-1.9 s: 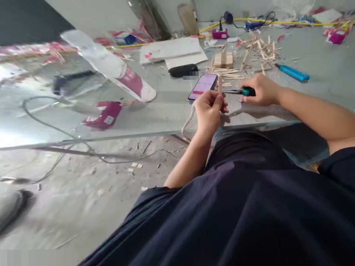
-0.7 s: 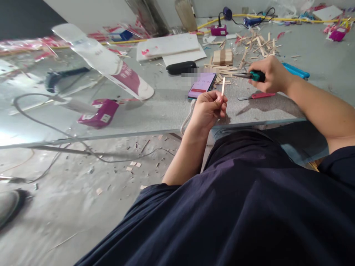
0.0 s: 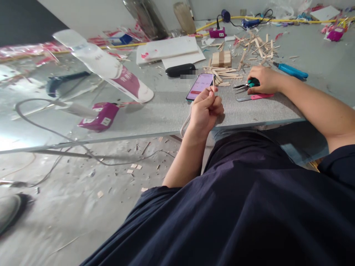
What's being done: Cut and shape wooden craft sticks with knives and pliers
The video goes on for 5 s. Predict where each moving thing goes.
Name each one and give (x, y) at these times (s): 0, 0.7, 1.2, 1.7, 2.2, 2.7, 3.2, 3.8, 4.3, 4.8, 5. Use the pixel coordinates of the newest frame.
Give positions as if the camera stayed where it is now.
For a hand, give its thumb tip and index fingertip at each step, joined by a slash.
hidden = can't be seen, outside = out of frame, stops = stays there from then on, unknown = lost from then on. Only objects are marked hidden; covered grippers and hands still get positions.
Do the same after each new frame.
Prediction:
wooden craft stick: (214, 88) (223, 91) (225, 92) (225, 90) (230, 95) (233, 96) (234, 98) (234, 99) (237, 99) (234, 96) (233, 95)
small pink-handled knife: (257, 97) (249, 95) (240, 88) (237, 92) (237, 95) (239, 99) (241, 99) (241, 100) (243, 102) (241, 97) (241, 95)
left hand: (218, 87)/(214, 93) (229, 93)/(224, 102) (231, 97)/(226, 105) (245, 105)/(227, 103) (247, 110)/(233, 104) (237, 104)/(232, 112) (243, 103)/(237, 114) (243, 104)/(238, 118) (246, 107)/(238, 118) (245, 102)/(238, 114) (242, 103)/(237, 113)
right hand: (247, 94)/(248, 86) (252, 98)/(255, 96) (237, 91)/(242, 90) (235, 96)/(231, 97) (239, 102)/(236, 101) (242, 104)/(238, 105) (242, 107)/(240, 106) (243, 107)/(241, 106) (245, 108)/(242, 109) (242, 105)/(240, 103) (241, 103)/(238, 101)

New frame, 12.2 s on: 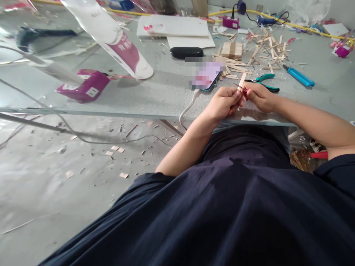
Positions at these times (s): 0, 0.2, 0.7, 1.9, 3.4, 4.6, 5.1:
wooden craft stick: (241, 86) (241, 86) (240, 86) (241, 86) (246, 90) (252, 118) (253, 118)
small pink-handled knife: (245, 91) (245, 90) (244, 91) (245, 91) (261, 77) (252, 94) (252, 94)
blue utility knife: (299, 76) (299, 76) (299, 76) (299, 76) (299, 76) (298, 79) (304, 42)
left hand: (251, 90)/(239, 104) (252, 90)/(239, 104) (251, 91)/(239, 104) (254, 89)/(239, 105) (241, 98)/(242, 102) (249, 127)/(246, 118) (246, 121)/(247, 118)
right hand: (249, 94)/(246, 101) (248, 93)/(246, 99) (247, 94)/(245, 100) (247, 95)/(244, 101) (253, 75)/(260, 79) (286, 84)/(297, 79) (301, 54)/(306, 44)

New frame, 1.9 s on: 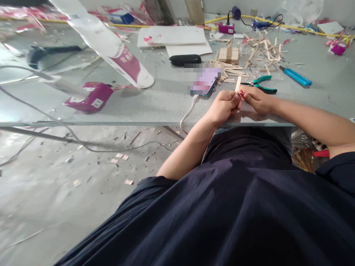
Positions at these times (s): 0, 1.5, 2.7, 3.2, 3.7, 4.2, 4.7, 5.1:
wooden craft stick: (237, 89) (244, 92) (252, 120) stops
small pink-handled knife: (241, 94) (258, 79) (249, 96) stops
blue utility knife: (296, 76) (296, 76) (295, 78) (298, 41) (295, 69) (289, 105) (286, 107) (285, 108)
left hand: (251, 91)/(237, 107) (239, 100)/(240, 104) (249, 128)/(246, 120) (245, 123)/(246, 120) stops
right hand: (244, 97)/(243, 103) (250, 77)/(257, 80) (284, 84)/(294, 78) (297, 53)/(300, 44) unknown

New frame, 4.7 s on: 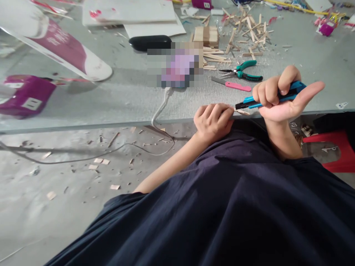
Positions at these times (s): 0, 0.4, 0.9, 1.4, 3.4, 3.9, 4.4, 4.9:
blue utility knife: (271, 97) (269, 99) (273, 102) (274, 107) hidden (267, 108) (277, 105) (273, 108)
left hand: (232, 115)/(233, 111) (230, 115)/(232, 111) (241, 120)/(233, 103) (261, 130)/(264, 87) (270, 66)/(261, 88) unknown
right hand: (340, 87)/(281, 91) (331, 72)/(283, 98) (303, 72)/(277, 99) (285, 85)/(278, 106) unknown

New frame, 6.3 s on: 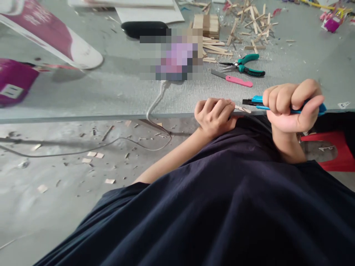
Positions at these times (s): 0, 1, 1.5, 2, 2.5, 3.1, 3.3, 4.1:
blue utility knife: (284, 105) (276, 104) (275, 105) (275, 106) (276, 107) (276, 103) stops
left hand: (238, 114)/(231, 108) (238, 115)/(230, 107) (254, 135)/(239, 92) unknown
right hand: outside/(299, 107) (322, 93)/(289, 105) (317, 97)/(286, 110) (292, 83)/(282, 105) (289, 88)/(281, 106) (282, 69)/(271, 96) (266, 69)/(264, 95) (289, 86)/(287, 103)

